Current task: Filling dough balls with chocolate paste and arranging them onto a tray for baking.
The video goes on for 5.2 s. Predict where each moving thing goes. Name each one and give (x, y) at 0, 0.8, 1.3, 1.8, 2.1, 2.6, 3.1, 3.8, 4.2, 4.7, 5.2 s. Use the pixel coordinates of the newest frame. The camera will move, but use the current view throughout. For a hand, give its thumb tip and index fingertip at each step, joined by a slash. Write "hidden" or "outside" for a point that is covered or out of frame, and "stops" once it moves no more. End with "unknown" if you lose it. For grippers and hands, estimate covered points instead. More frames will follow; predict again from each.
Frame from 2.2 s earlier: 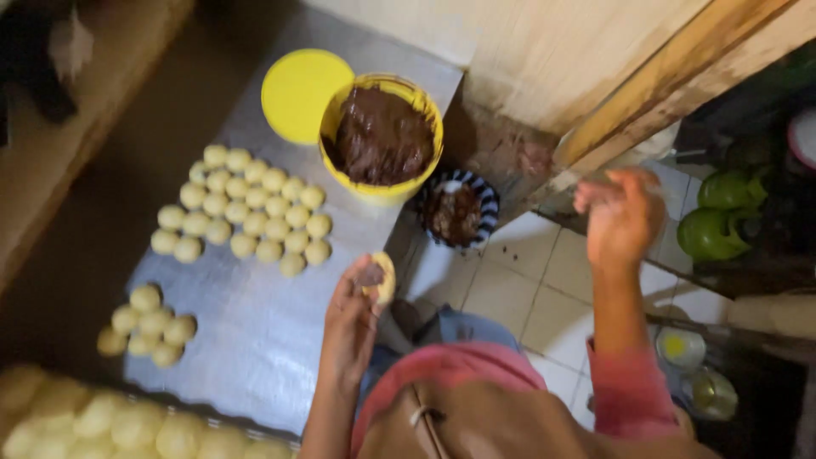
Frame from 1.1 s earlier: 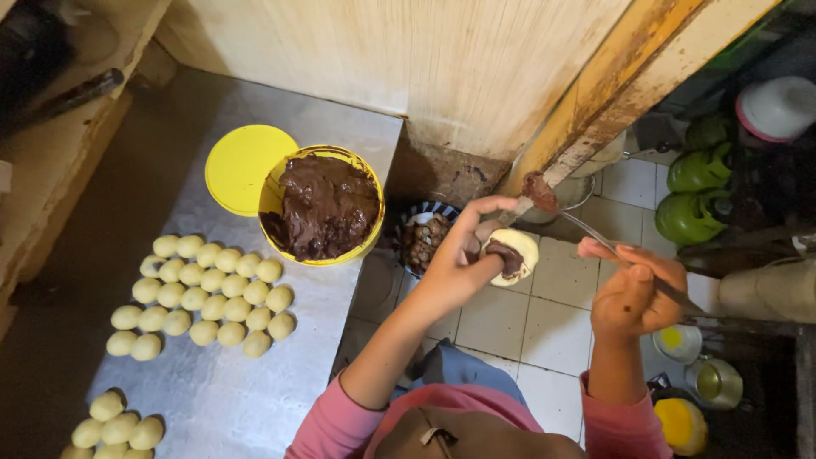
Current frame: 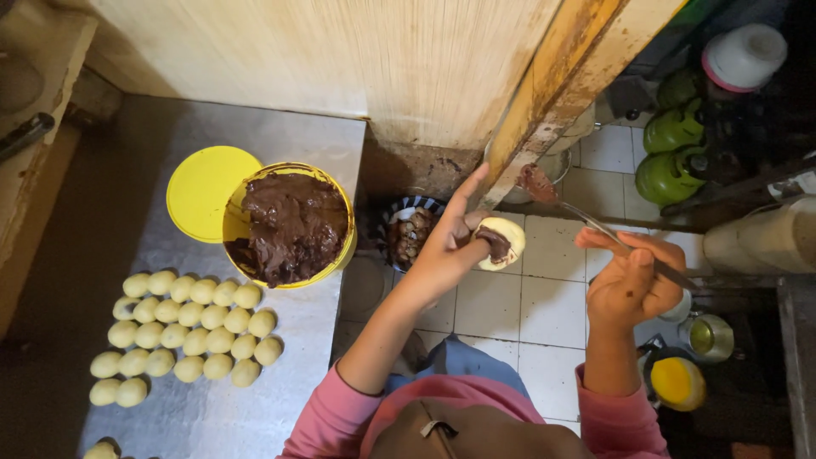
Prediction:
chocolate-filled dough piece: (498, 244) (498, 244) (509, 243) (508, 245) (497, 237) (486, 253) (456, 264) outside (309, 439) (360, 370) (346, 374)
metal spoon: (599, 227) (602, 227) (604, 223) (596, 222) (597, 222) (634, 207) (631, 205) (403, 213) (401, 223) (537, 185) (529, 195)
left hand: (488, 248)/(488, 169) (487, 247)/(495, 175) (491, 250)/(518, 179) (489, 248)/(514, 189) (484, 240)/(484, 173) (474, 261)/(501, 189) (445, 273)/(473, 211) outside/(242, 422) outside/(289, 395) (355, 385)/(355, 328) (341, 390)/(339, 334)
right hand: (642, 250)/(636, 239) (643, 249)/(637, 236) (645, 242)/(639, 230) (635, 241)/(626, 229) (638, 242)/(627, 230) (679, 233)/(671, 217) (683, 233)/(671, 221) (453, 210)/(437, 214) (431, 254)/(419, 235) (546, 204)/(535, 187) (542, 214)/(528, 193)

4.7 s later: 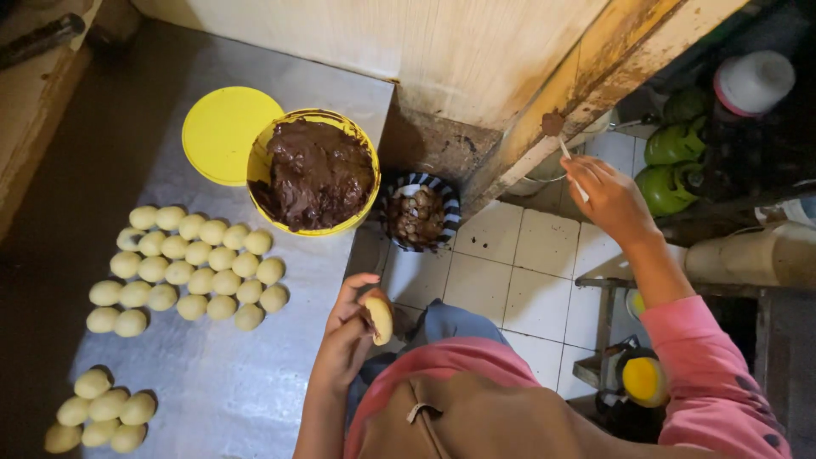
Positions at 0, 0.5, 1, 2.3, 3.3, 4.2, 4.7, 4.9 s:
chocolate-filled dough piece: (377, 319) (362, 322) (404, 306) (419, 285) outside outside outside outside
metal spoon: (567, 158) (557, 169) (486, 231) (436, 244) outside outside outside outside
left hand: (371, 332)/(375, 278) (356, 337)/(358, 282) (395, 317)/(396, 239) (409, 296)/(407, 213) outside outside outside outside
right hand: (574, 178)/(566, 159) (566, 190)/(557, 166) (517, 262)/(503, 246) (492, 263)/(468, 260) outside outside outside outside

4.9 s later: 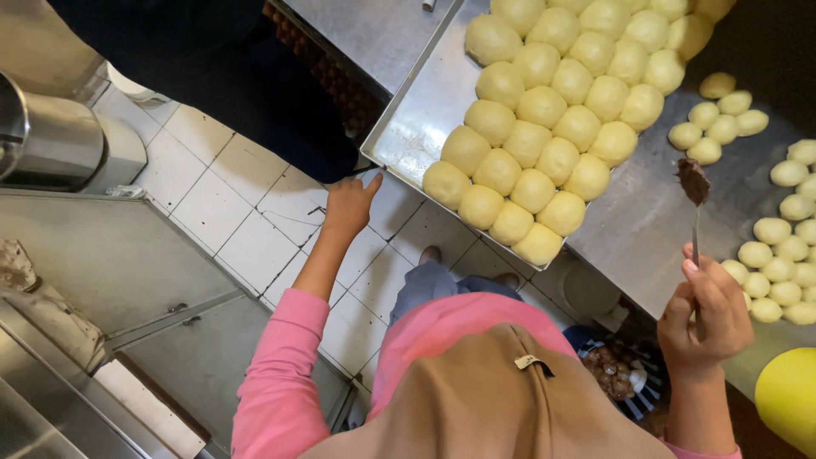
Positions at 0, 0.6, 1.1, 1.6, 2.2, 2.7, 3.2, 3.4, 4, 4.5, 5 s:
chocolate-filled dough piece: (488, 230) (523, 235) (804, 375) outside outside outside (786, 346) (755, 326) (770, 337) outside outside
metal spoon: (695, 223) outside outside outside stops
left hand: (357, 198)/(375, 171) (514, 243)/(541, 204) (786, 387)/outside outside outside outside (780, 358)/(808, 338) (567, 215)/(546, 198) (567, 203)/(561, 176) (758, 289)/(788, 242) (703, 222)/(699, 181)
right hand: (691, 278)/(689, 266) (799, 390)/(807, 362) outside outside (777, 409)/outside (797, 396)/outside (789, 359)/(795, 347) (792, 344)/(779, 325) (801, 350)/(796, 337) outside outside

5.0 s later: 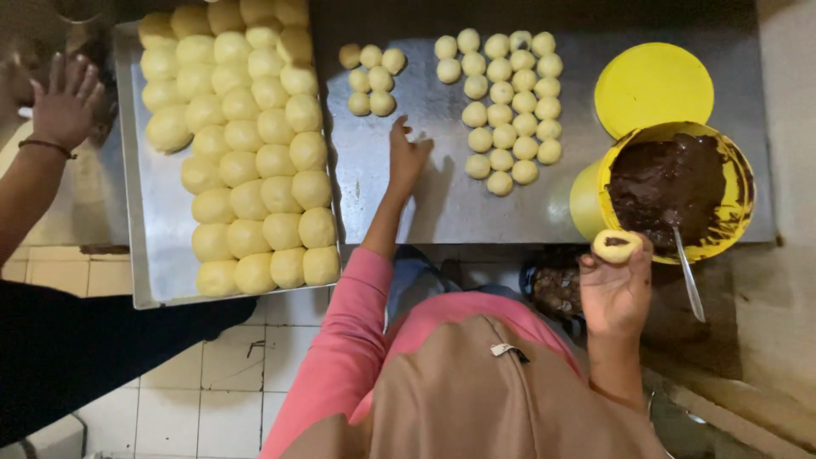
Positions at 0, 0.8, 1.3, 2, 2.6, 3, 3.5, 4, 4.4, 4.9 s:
chocolate-filled dough piece: (617, 245) (585, 233) (570, 221) (523, 232) (528, 217) (531, 221) (510, 227) (520, 232) (519, 246) (466, 236)
left hand: (430, 144)/(404, 116) (405, 131)/(391, 99) (442, 141)/(423, 107) (525, 250)/(492, 203) (518, 228)/(504, 192) (516, 248)/(515, 211) (507, 230)/(483, 177) (523, 253)/(495, 184) (509, 263)/(510, 234) (301, 171)/(274, 141)
right hand: (644, 248)/(640, 239) (611, 232)/(606, 220) (594, 223)/(591, 208) (548, 226)/(538, 212) (536, 231)/(545, 192) (546, 226)/(550, 197) (535, 248)/(513, 205) (542, 222)/(534, 224) (544, 241)/(530, 224) (484, 215)/(461, 216)

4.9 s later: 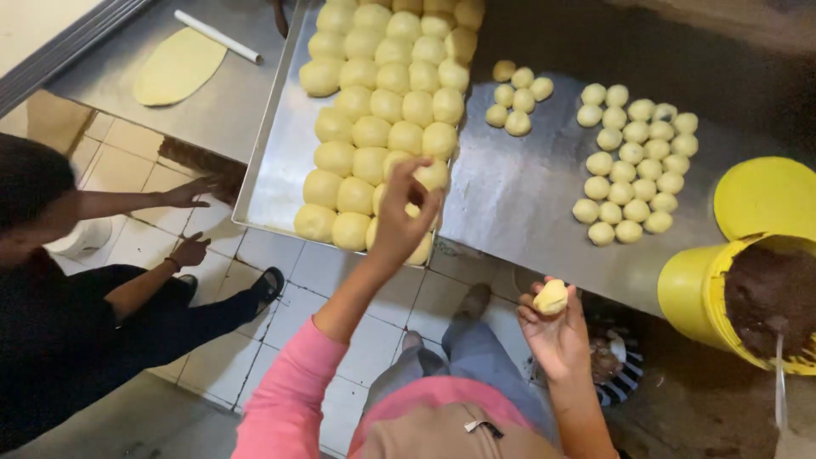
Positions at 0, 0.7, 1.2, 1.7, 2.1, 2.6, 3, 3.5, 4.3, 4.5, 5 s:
chocolate-filled dough piece: (551, 297) (573, 191) (573, 167) (562, 165) (526, 210) (485, 224) (418, 224) (432, 218) (523, 228) (553, 227) (603, 184)
left hand: (439, 190)/(428, 157) outside outside outside (319, 103)/(312, 83) (476, 267)/(453, 189) (404, 238)/(403, 232) (415, 261)/(402, 234) (523, 235)/(526, 211) (552, 218)/(559, 207) (606, 188)/(620, 159)
right hand: (577, 283)/(551, 276) (594, 183)/(577, 175) (594, 155)/(577, 150) (582, 152)/(564, 149) (545, 196)/(528, 187) (512, 212)/(503, 202) (446, 244)/(428, 206) (460, 204)/(448, 182) (533, 224)/(521, 214) (577, 218)/(551, 203) (597, 205)/(610, 181)

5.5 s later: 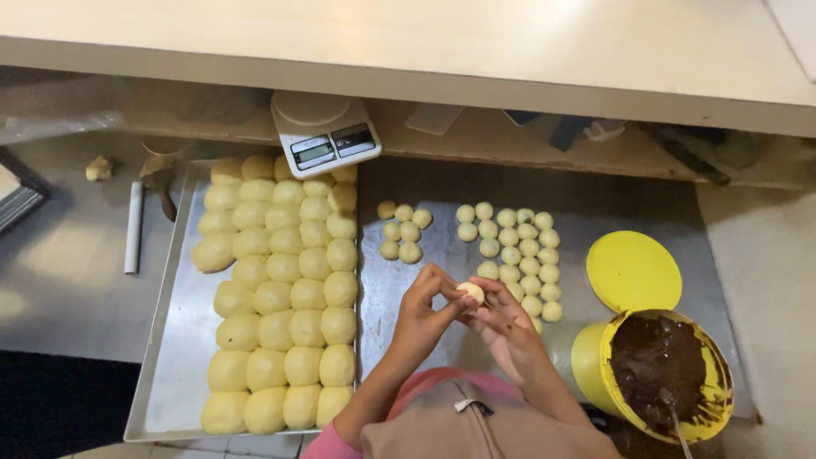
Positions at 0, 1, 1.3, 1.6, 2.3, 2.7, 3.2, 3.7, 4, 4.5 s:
chocolate-filled dough piece: (471, 295) (426, 408) (413, 406) (422, 394) (372, 407) (363, 406) (373, 404) (387, 409) (418, 405) (433, 412)
left hand: (471, 303)/(459, 307) (403, 418)/(410, 408) (402, 416)/(398, 409) (378, 424)/(380, 380) (349, 443)/(349, 435) (339, 416)/(346, 414) (346, 436)/(352, 424) (366, 434)/(362, 432) (386, 450)/(377, 439) (429, 436)/(413, 426)
right hand: (482, 315)/(471, 282) (453, 393)/(438, 382) (437, 411)/(425, 379) (476, 378)/(439, 346) (403, 406)/(373, 375) (398, 401)/(365, 381) (416, 374)/(399, 367) (439, 383)/(400, 389) (441, 401)/(412, 392) (461, 392)/(432, 384)

